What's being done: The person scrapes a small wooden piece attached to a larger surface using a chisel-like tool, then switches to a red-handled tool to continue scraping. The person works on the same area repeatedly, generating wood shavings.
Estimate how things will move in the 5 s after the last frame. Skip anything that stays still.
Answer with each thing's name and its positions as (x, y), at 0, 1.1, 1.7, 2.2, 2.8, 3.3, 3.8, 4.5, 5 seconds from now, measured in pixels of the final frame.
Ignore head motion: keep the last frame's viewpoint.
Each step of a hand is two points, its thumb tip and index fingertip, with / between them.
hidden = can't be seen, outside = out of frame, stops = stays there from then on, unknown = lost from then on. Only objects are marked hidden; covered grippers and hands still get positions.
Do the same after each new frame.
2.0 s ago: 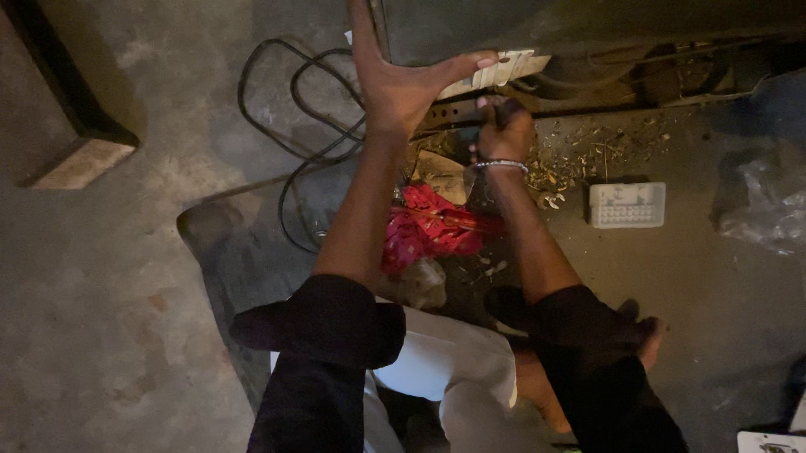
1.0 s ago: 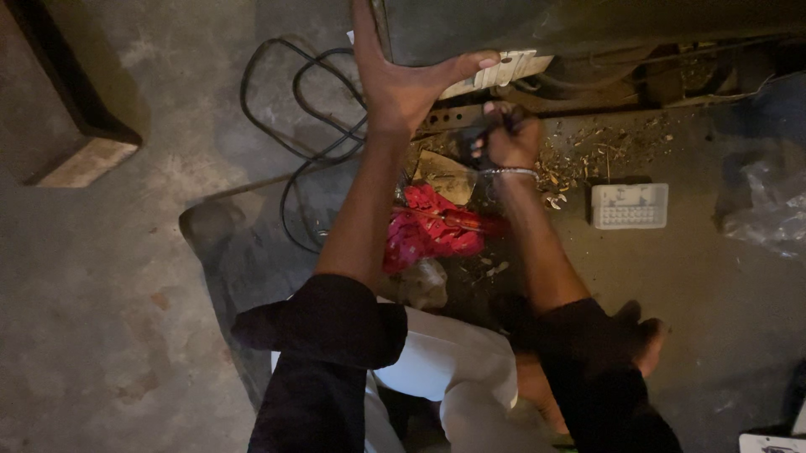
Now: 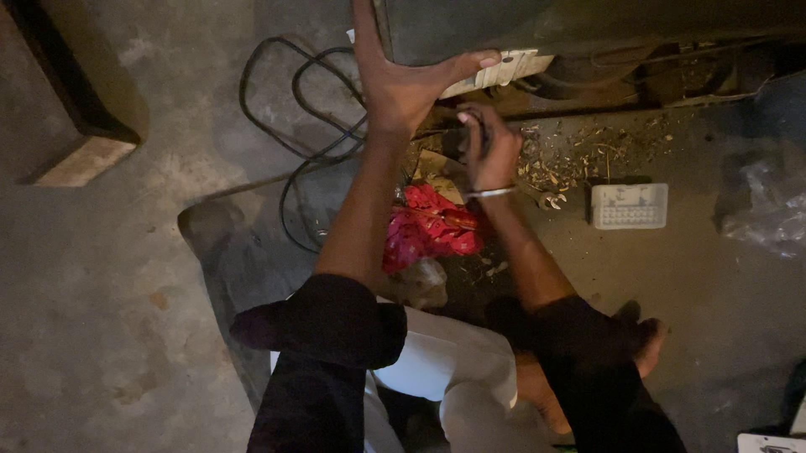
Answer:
small dark metal hand tool: (463, 118) (469, 128) (460, 118) (480, 105) (470, 112) (460, 114) (456, 123) (442, 133) (442, 128)
left hand: (490, 62)/outside (481, 61)/outside (480, 62)/outside (486, 69)/outside (487, 74)/outside (481, 64)/outside (476, 60)/outside (474, 60)/outside (474, 62)/(402, 1)
right hand: (473, 112)/(468, 102) (479, 114)/(478, 112) (473, 120)/(468, 112) (473, 100)/(480, 93) (463, 106)/(470, 99) (452, 109)/(456, 100) (456, 120)/(456, 119) (444, 132)/(446, 126) (451, 131)/(452, 121)

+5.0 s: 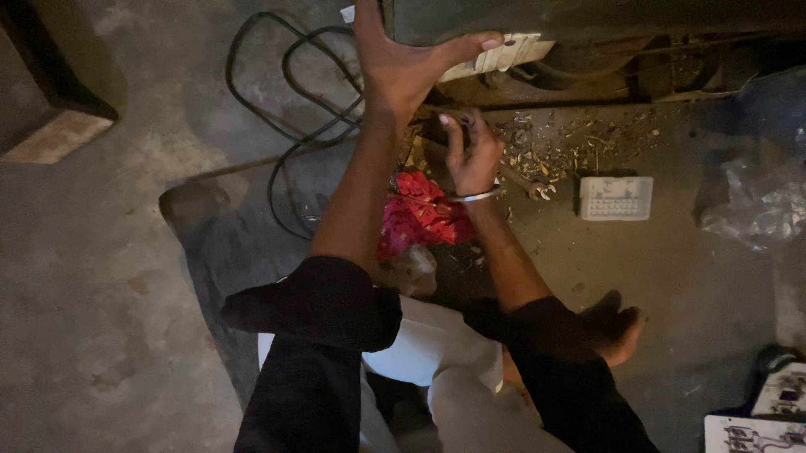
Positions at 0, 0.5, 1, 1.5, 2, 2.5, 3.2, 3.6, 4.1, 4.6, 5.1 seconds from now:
right hand: (452, 117)/(453, 106) (448, 117)/(446, 110) (449, 119)/(448, 107) (450, 121)/(455, 111) (453, 121)/(457, 110) (449, 117)/(445, 110) (444, 119)/(441, 113) (453, 117)/(452, 109) (447, 119)/(443, 111) (446, 115)/(442, 108) (431, 123)/(429, 117)

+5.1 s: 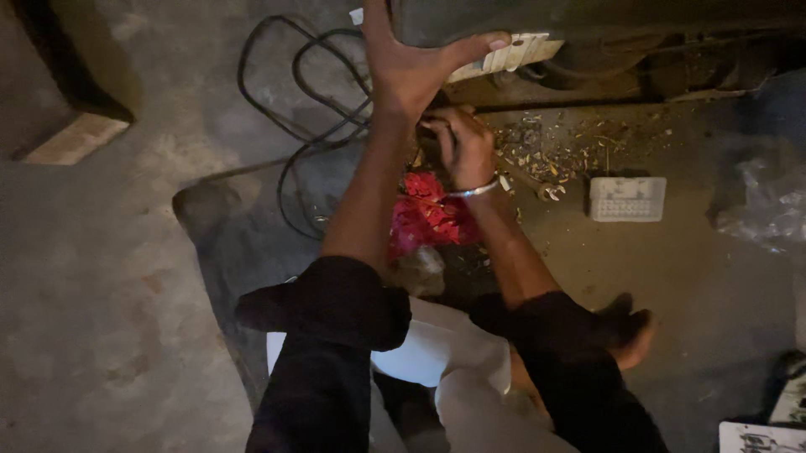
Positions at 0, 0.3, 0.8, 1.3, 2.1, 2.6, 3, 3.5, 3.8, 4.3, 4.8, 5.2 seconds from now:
small dark metal hand tool: (436, 118) (487, 100) (456, 105) (458, 100) (476, 94) (462, 106) (455, 106) (456, 117) (450, 116) (443, 117) (455, 113) (449, 118)
right hand: (437, 123)/(435, 117) (485, 101)/(498, 85) (457, 115)/(445, 98) (452, 99)/(454, 92) (468, 88)/(469, 76) (454, 101)/(456, 91) (451, 106)/(451, 94) (462, 122)/(463, 114) (456, 123)/(457, 112) (448, 119)/(441, 110) (466, 119)/(464, 111) (460, 127)/(461, 117)

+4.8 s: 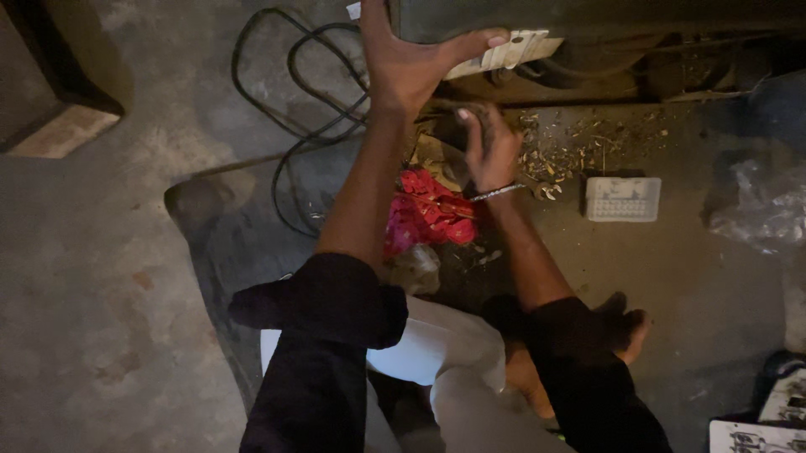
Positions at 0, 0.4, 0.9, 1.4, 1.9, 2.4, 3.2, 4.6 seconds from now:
small dark metal hand tool: (460, 111) (453, 116) (463, 106) (460, 110) (458, 110) (448, 110) (464, 108) (445, 121)
right hand: (470, 117)/(468, 109) (464, 125)/(465, 115) (459, 105)/(455, 97) (465, 109)/(460, 104) (463, 115)/(465, 104) (452, 118)/(449, 107) (467, 109)/(462, 98) (451, 129)/(443, 116)

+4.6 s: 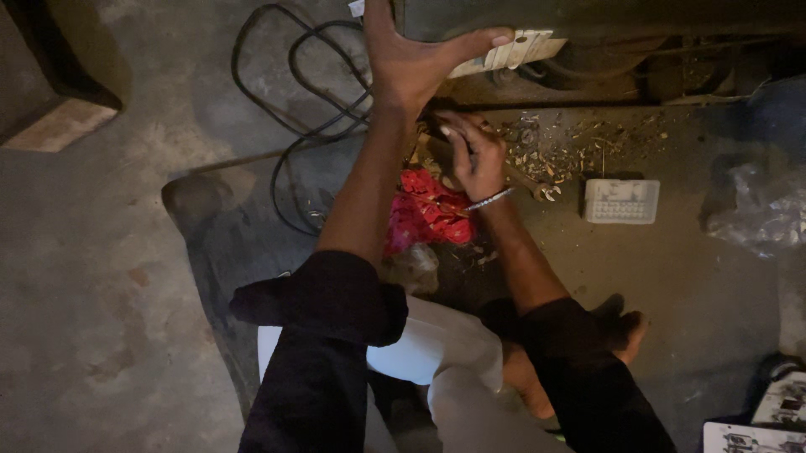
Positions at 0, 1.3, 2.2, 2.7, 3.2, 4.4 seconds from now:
small dark metal hand tool: (445, 121) (459, 101) (455, 109) (447, 113) (445, 115) (437, 116)
right hand: (451, 129)/(443, 116) (460, 103)/(460, 90) (453, 113)/(454, 105) (457, 120)/(455, 112) (461, 120)/(456, 112) (448, 118)/(443, 112)

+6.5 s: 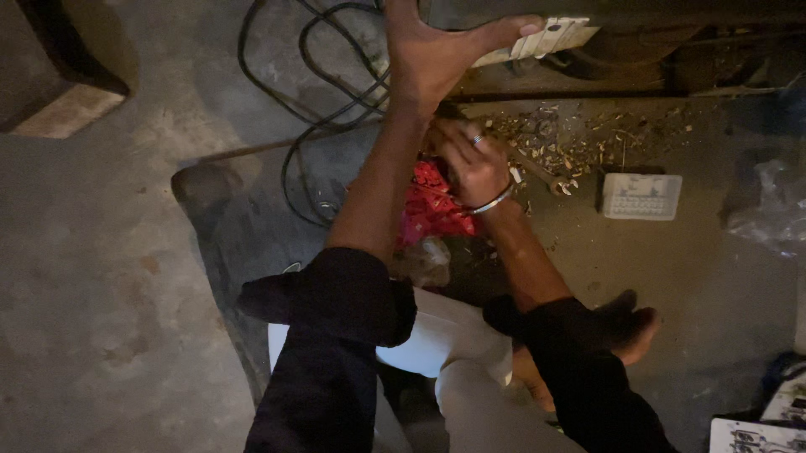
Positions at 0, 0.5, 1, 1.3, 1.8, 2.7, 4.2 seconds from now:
right hand: (444, 142)/(438, 134) (438, 159)/(433, 140) (475, 94)/(469, 84) (466, 83)/(472, 68) (461, 83)/(469, 70) (467, 93)/(473, 87) (468, 92)/(489, 63)

